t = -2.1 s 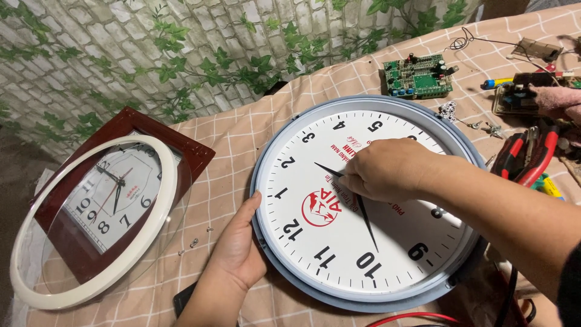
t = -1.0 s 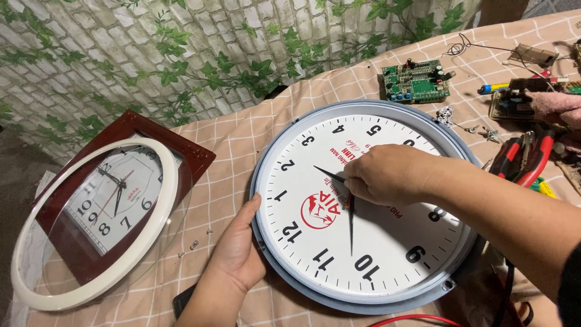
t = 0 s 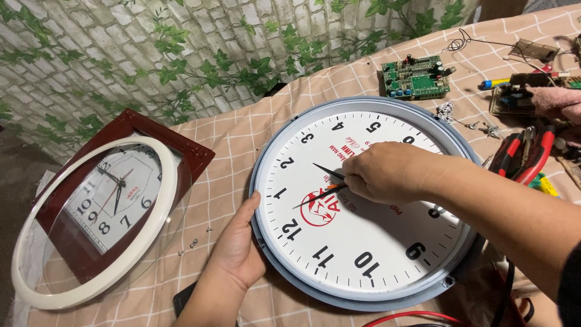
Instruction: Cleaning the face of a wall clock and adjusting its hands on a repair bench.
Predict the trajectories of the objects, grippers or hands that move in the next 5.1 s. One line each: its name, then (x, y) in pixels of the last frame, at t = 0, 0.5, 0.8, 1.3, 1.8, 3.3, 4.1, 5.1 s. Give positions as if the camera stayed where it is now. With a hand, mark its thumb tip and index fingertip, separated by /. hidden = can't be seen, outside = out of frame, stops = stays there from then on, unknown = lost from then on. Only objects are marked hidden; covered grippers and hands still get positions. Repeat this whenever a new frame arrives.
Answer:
left hand: (261, 192)/(284, 187) (264, 191)/(284, 189) (254, 189)/(230, 178) (361, 176)/(353, 164) (362, 181)/(361, 177) (363, 180)/(366, 178) (364, 180)/(367, 182) (361, 182)/(366, 183)
right hand: (351, 179)/(363, 186) (343, 184)/(365, 186) (365, 163)/(378, 163) (373, 176)/(356, 154) (393, 173)/(367, 149) (375, 175)/(365, 151) stops

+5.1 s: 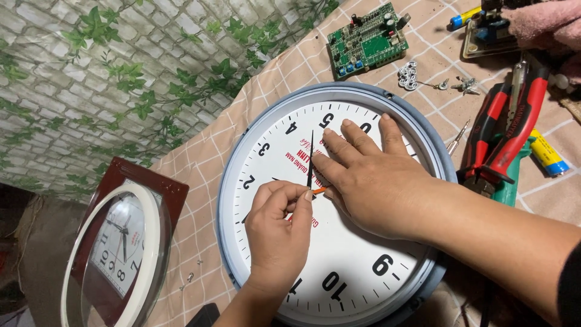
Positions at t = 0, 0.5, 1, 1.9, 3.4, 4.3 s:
right hand: (321, 185)/(315, 153) (321, 187)/(315, 153) (321, 187)/(316, 154) (317, 198)/(315, 155) (318, 200)/(315, 155) (314, 211)/(313, 156)

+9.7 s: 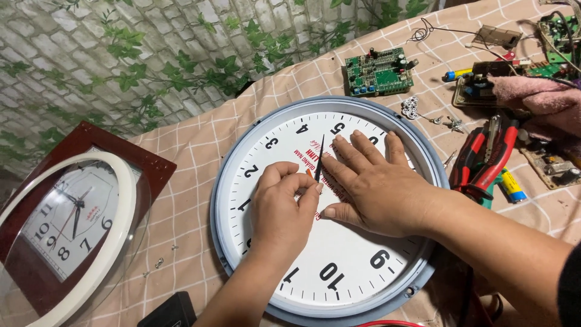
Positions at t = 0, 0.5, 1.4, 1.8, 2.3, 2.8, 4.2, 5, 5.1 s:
round blue-rimmed wall clock: (329, 210) (329, 210) (329, 210) (329, 210) (329, 210) (329, 210) (331, 82) (323, 50) (271, 41)
left hand: (317, 187)/(315, 189) (316, 190)/(309, 188) (318, 188)/(311, 190) (314, 189)/(313, 188) (294, 190)/(296, 189) (321, 193)/(311, 179) (155, 82)/(147, 64) (174, 116)/(193, 107) (158, 115)/(168, 112)
right hand: (322, 211)/(324, 156) (323, 211)/(324, 157) (324, 212)/(323, 157) (323, 211)/(324, 156) (324, 210)/(328, 141) (416, 215)/(406, 177) (513, 40)/(517, 9) outside/(496, 4) outside

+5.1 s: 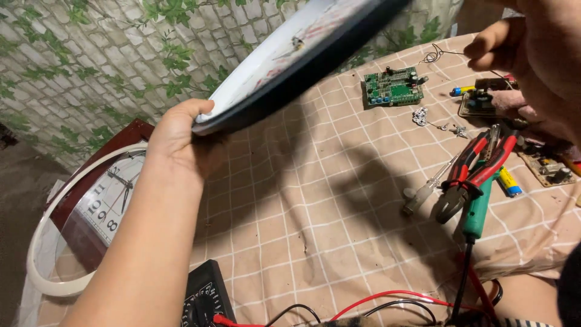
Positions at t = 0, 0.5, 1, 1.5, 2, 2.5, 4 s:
round blue-rimmed wall clock: (304, 55) (195, 44) (258, 78) (277, 103) (305, 160) (299, 165) (276, 148)
left hand: (215, 105)/(220, 105) (170, 92)/(181, 73) (206, 140)/(210, 126) (202, 171)/(207, 168) (206, 181)/(202, 158) (206, 175)/(202, 147) (189, 188)/(185, 169)
right hand: outside (405, 179)/(397, 161) (404, 210)/(399, 199) (416, 212)/(407, 202) (426, 104)/(423, 98) (326, 149)/(313, 134) (378, 132)/(365, 140)

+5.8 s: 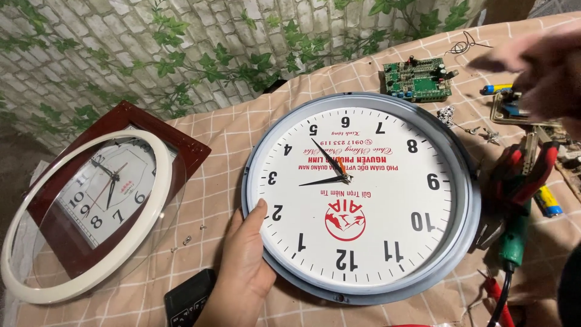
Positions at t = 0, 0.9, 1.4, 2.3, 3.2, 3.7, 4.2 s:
pink cloth: (545, 77) (400, 114) (437, 160) (436, 140) (437, 135) (419, 127) (414, 95)
right hand: (525, 76)/(523, 59) (394, 136)/(386, 116) (425, 174)/(414, 151) (424, 170)/(408, 151) (412, 158)/(393, 143) (409, 148)/(389, 135) (432, 132)/(406, 121)

